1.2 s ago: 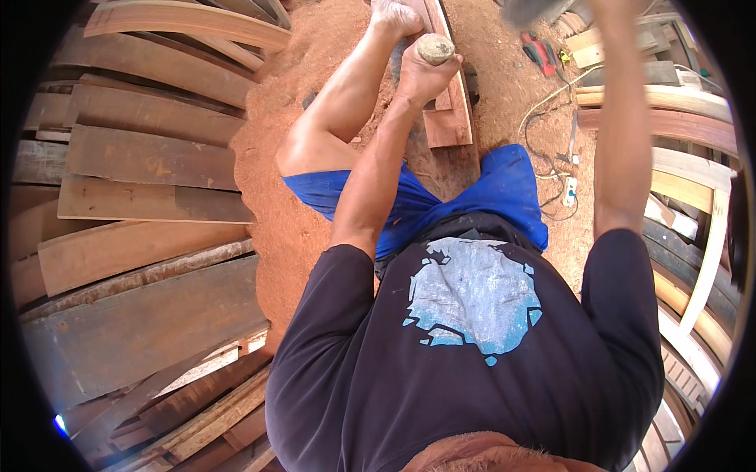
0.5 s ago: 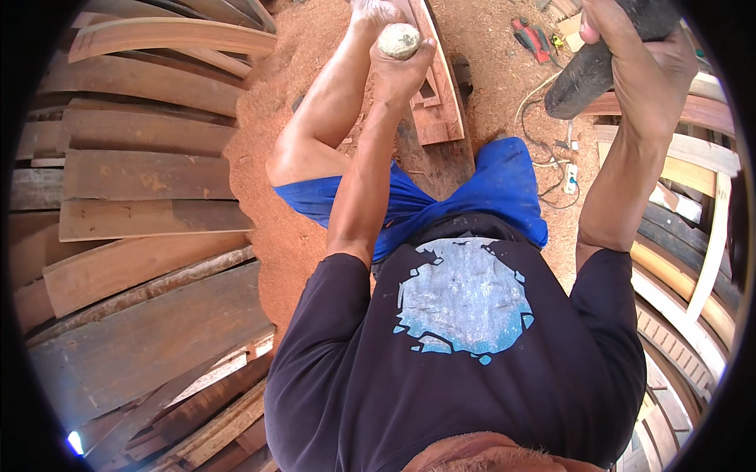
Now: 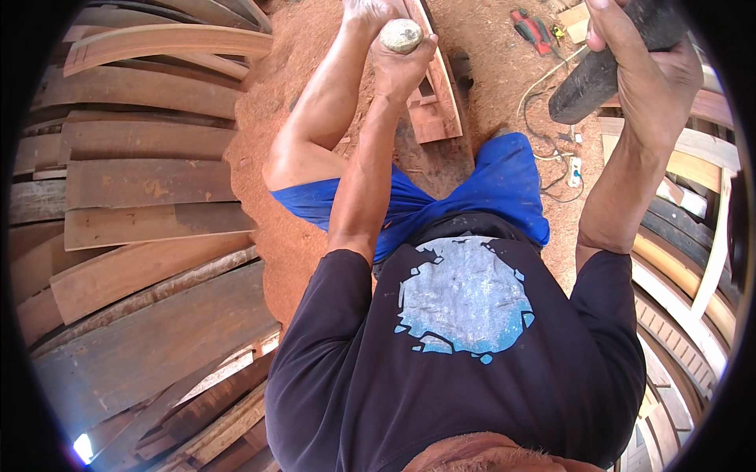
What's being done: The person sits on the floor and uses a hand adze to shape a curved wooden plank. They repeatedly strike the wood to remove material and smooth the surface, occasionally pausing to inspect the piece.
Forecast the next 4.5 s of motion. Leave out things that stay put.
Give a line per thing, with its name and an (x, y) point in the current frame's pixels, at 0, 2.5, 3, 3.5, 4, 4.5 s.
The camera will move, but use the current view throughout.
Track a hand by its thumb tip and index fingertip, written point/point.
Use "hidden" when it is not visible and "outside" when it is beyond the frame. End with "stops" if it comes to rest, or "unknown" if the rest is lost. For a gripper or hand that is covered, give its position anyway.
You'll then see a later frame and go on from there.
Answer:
wooden-handled chisel: (402, 38) (416, 32) (421, 49) (427, 46) (405, 75) (391, 46)
dark-handled hand adze: (608, 64) (495, 2) (460, 27) outside (545, 56) (629, 63)
left hand: (434, 39)/(424, 42) (444, 35)/(437, 32) (455, 51)/(445, 44) (452, 55)/(441, 47) (428, 75)/(418, 74) (425, 48)/(412, 44)
right hand: outside (501, 15)/outside (488, 39)/(507, 16) outside (504, 72)/(512, 51) (585, 38)/(600, 45)

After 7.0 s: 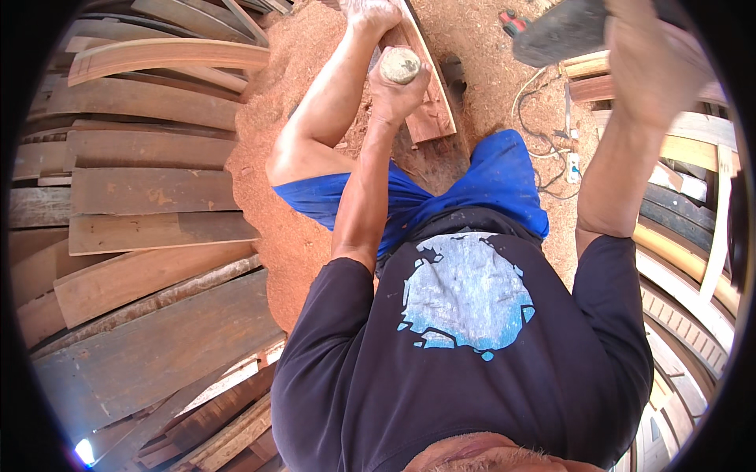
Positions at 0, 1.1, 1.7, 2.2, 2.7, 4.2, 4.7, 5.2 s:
wooden-handled chisel: (399, 66) (379, 59) (386, 36) (389, 42) (383, 39) (410, 34) (417, 42) (412, 50)
dark-handled hand adze: (573, 28) (518, 26) (554, 21) (563, 22) (579, 17) hidden hidden (471, 13)
left hand: (429, 66)/(415, 61) (412, 60)/(404, 58) (414, 31)/(409, 28) (421, 43)/(410, 40) (413, 35)/(409, 37) (436, 41)/(428, 37) (441, 46)/(429, 39) (439, 51)/(428, 46)

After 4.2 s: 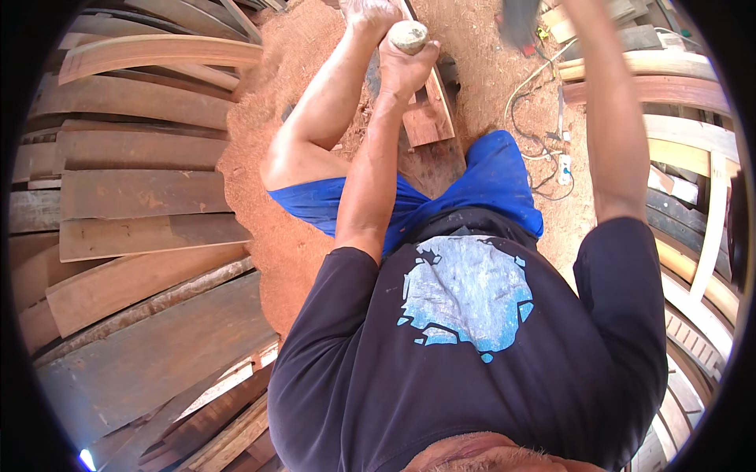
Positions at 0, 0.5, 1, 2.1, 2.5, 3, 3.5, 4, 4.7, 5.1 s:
wooden-handled chisel: (408, 38) (415, 46) (410, 54) (405, 73) (402, 68) (407, 72) (388, 63) (392, 64) (386, 49) (386, 58)
dark-handled hand adze: hidden hidden (475, 20) (519, 36) (572, 99) (463, 46) (553, 44) (447, 43) (581, 73) (589, 62)
left hand: (434, 45)/(426, 41) (440, 50)/(428, 43) (437, 56)/(426, 50) (437, 69)/(424, 65) (430, 69)/(417, 66) (431, 83)/(419, 74) (421, 62)/(410, 60) (426, 63)/(416, 58) (420, 48)/(414, 47) (417, 60)/(409, 59)

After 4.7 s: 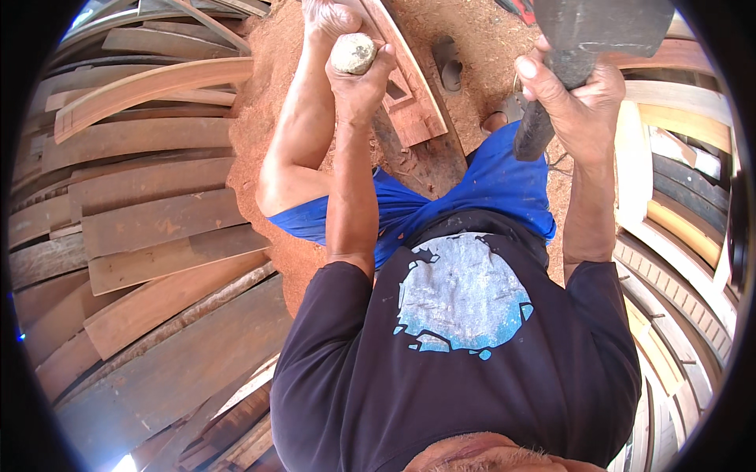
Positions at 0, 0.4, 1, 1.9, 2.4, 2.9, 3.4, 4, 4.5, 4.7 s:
wooden-handled chisel: (353, 55) (358, 62) (373, 82) (371, 83) (371, 88) (412, 53) (462, 47) (464, 66) (472, 74) (470, 73)
dark-handled hand adze: (573, 61) (582, 48) (421, 32) (499, 93) (408, 57) (528, 99) (598, 107) (524, 84) (527, 90) (563, 80)
left hand: (390, 47)/(384, 47) (392, 59)/(384, 58) (407, 78)/(393, 73) (403, 73)/(389, 73) (404, 75)/(393, 67) (444, 67)/(433, 56) (491, 62)/(481, 50) (481, 86)/(487, 72) (485, 93)/(487, 78) (484, 94)/(486, 81)
right hand: (521, 63)/(534, 49) (530, 43)/(542, 27) (420, 49)/(418, 7) outside (425, 71)/(420, 38) (496, 117)/(507, 110) (565, 104)/(574, 99) (515, 95)/(532, 88) (518, 100)/(523, 96) (531, 82)/(538, 87)

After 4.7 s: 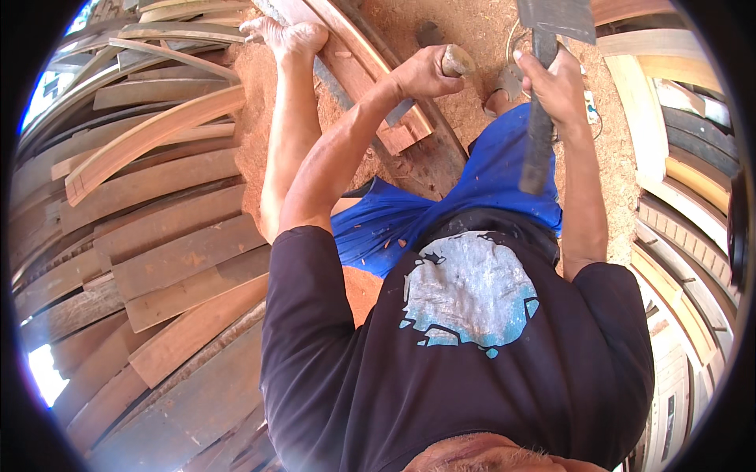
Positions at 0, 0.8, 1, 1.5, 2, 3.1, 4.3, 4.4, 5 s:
wooden-handled chisel: (446, 65) (432, 50) (442, 62) (433, 67) (446, 78) (440, 53) (437, 62) stops
dark-handled hand adze: (545, 53) (578, 72) (593, 63) (577, 61) (542, 72) (613, 78) (581, 68) (603, 67) (543, 58)
left hand: (465, 84)/(466, 69) (462, 60)/(455, 49) (468, 78)/(462, 64) (454, 87)/(448, 73) (456, 100)/(456, 81) (467, 71)/(459, 57) (457, 80)/(451, 69) (457, 81)/(452, 66) (449, 83)/(448, 71)
right hand: (509, 63)/(519, 65) (548, 77)/(557, 74) (559, 58)/(568, 59) (544, 58)/(555, 51) (515, 82)/(525, 76) (584, 74)/(589, 67) (551, 71)/(557, 72) (572, 62)/(577, 59) (517, 67)/(526, 63)

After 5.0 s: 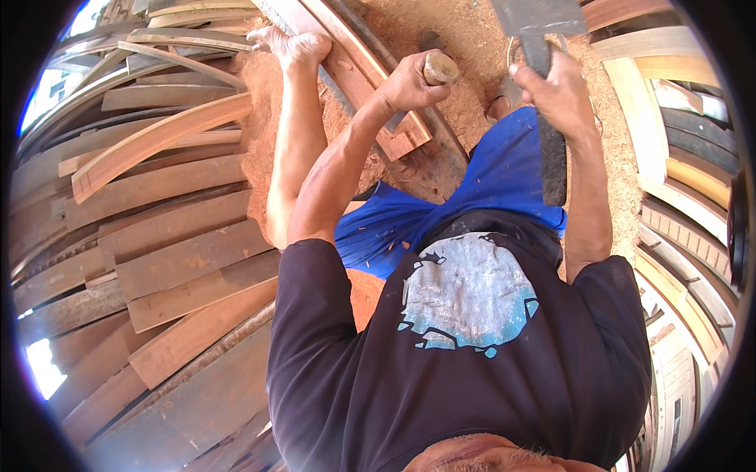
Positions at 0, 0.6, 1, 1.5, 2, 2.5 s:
wooden-handled chisel: (435, 71) (441, 71) (391, 76) (440, 52) (453, 73) (447, 115)
dark-handled hand adze: (537, 57) (534, 44) (486, 105) (575, 83) (504, 77) (502, 118)
left hand: (450, 85)/(448, 74) (453, 90)/(452, 74) (412, 86)/(407, 75) (467, 61)/(459, 50) (472, 89)/(469, 71) (452, 131)/(458, 104)
right hand: (513, 66)/(522, 62) (495, 59)/(507, 57) (476, 126)/(489, 123) (551, 91)/(555, 86) (502, 92)/(514, 87) (494, 132)/(496, 127)

